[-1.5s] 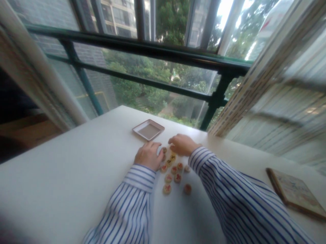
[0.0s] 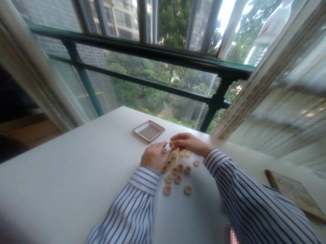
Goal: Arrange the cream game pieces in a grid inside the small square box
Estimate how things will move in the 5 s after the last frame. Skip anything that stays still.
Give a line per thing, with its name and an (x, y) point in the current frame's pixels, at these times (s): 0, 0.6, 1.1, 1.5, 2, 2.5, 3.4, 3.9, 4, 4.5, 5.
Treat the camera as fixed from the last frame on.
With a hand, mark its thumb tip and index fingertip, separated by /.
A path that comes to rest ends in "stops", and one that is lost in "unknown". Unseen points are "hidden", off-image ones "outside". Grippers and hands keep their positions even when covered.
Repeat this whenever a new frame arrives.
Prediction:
round cream game piece: (172, 144) (172, 145) (174, 143) (175, 143) (187, 141) (199, 139) (207, 154) stops
left hand: (171, 150)/(168, 144) (171, 150)/(170, 144) (167, 149)/(168, 139) (160, 146)/(160, 138) (159, 147)/(159, 139) (169, 148)/(169, 142) (182, 140)/(182, 136) stops
right hand: (174, 143)/(170, 141) (175, 147)/(171, 143) (174, 146)/(172, 142) (174, 147)/(172, 145) (171, 148)/(171, 146) (199, 141)/(195, 138) (209, 147)/(205, 145) (201, 150)/(197, 148) (200, 151)/(196, 149) (198, 151)/(195, 148) (200, 147)/(197, 142)

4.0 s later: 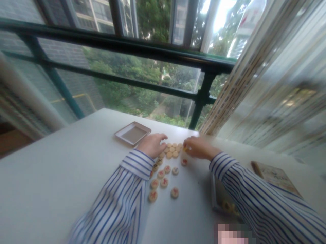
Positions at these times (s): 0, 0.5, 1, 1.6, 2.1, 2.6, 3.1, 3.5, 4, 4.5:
left hand: (167, 145)/(168, 139) (169, 144)/(169, 139) (168, 143)/(169, 138) (169, 143)/(168, 137) (164, 145)/(163, 137) (161, 147)/(162, 139) (162, 148)/(162, 143) (163, 149)/(162, 145) (162, 150)/(162, 146) (161, 152)/(161, 149)
right hand: (188, 149)/(185, 148) (186, 150)/(183, 147) (186, 146)/(184, 141) (189, 146)/(184, 141) (188, 147)/(187, 145) (190, 153)/(188, 151) (188, 155)/(187, 153) stops

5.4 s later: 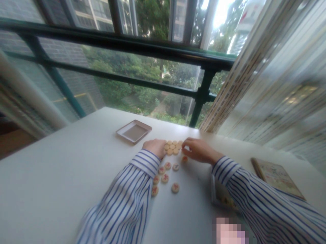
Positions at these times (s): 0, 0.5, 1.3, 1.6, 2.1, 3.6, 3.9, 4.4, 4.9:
round cream game piece: hidden hidden (166, 143) (167, 137) (169, 138) (181, 143) (184, 144) (194, 149) (205, 157)
left hand: (166, 151)/(164, 147) (166, 151)/(164, 148) (168, 143)/(165, 143) (168, 137)/(168, 136) (170, 137)/(171, 138) (179, 144)/(181, 143) (183, 146)/(185, 145) (194, 151)/(194, 152) (206, 158)/(202, 159)
right hand: (185, 151)/(183, 150) (185, 151)/(183, 151) (185, 151)/(183, 151) (184, 148)/(181, 148) (177, 145)/(175, 138) (181, 149)/(182, 143) (186, 151)/(186, 145) (195, 156)/(194, 149) (206, 167)/(202, 158)

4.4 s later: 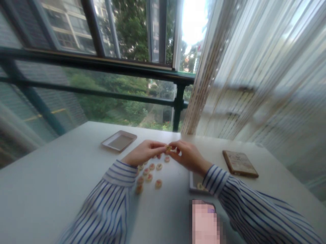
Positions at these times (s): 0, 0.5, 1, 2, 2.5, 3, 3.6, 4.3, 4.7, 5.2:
round cream game piece: (169, 148) (176, 153) (187, 159) (189, 167) (190, 168) (192, 169) (192, 170) (195, 178) stops
left hand: (167, 150)/(169, 151) (176, 154)/(176, 156) (188, 157)/(188, 164) (186, 164)/(185, 177) (187, 166)/(188, 172) (189, 168)/(190, 171) (190, 168)/(190, 171) (188, 176)/(187, 172) (190, 178)/(189, 175) (189, 180)/(189, 176)
right hand: (169, 154)/(169, 149) (177, 161)/(175, 155) (188, 165)/(186, 159) (192, 173)/(189, 166) (194, 174)/(190, 166) (195, 175)/(191, 169) (197, 177)/(192, 172) (198, 182)/(197, 181) (196, 185)/(197, 185) (196, 186)/(197, 186)

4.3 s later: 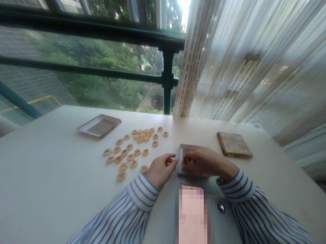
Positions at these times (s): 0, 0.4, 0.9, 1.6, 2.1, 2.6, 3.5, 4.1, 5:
round cream game piece: (184, 163) (184, 164) (184, 165) (183, 168) stops
right hand: (187, 167)/(187, 165) (185, 169)/(187, 169) (185, 170)/(186, 170) (187, 164)/(188, 166) (186, 165)/(188, 168) (186, 165)/(188, 168) (186, 167)/(184, 169) (186, 168)/(184, 169) (192, 144)/(191, 145)

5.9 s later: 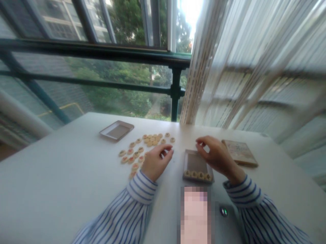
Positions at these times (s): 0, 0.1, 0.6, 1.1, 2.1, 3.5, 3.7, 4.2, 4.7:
round cream game piece with red character: hidden hidden hidden hidden (147, 137) (143, 134) (143, 136) (146, 141) (145, 145)
left hand: (172, 152)/(172, 148) (161, 142)/(160, 139) (144, 138)/(144, 137) unknown
right hand: (199, 146)/(196, 143) (199, 147)/(196, 145) (178, 145)/(176, 144) (162, 144)/(163, 144) (163, 142)/(164, 143) (143, 138)/(144, 134) (143, 139)/(144, 135) (144, 143)/(146, 142) (144, 146)/(145, 144)

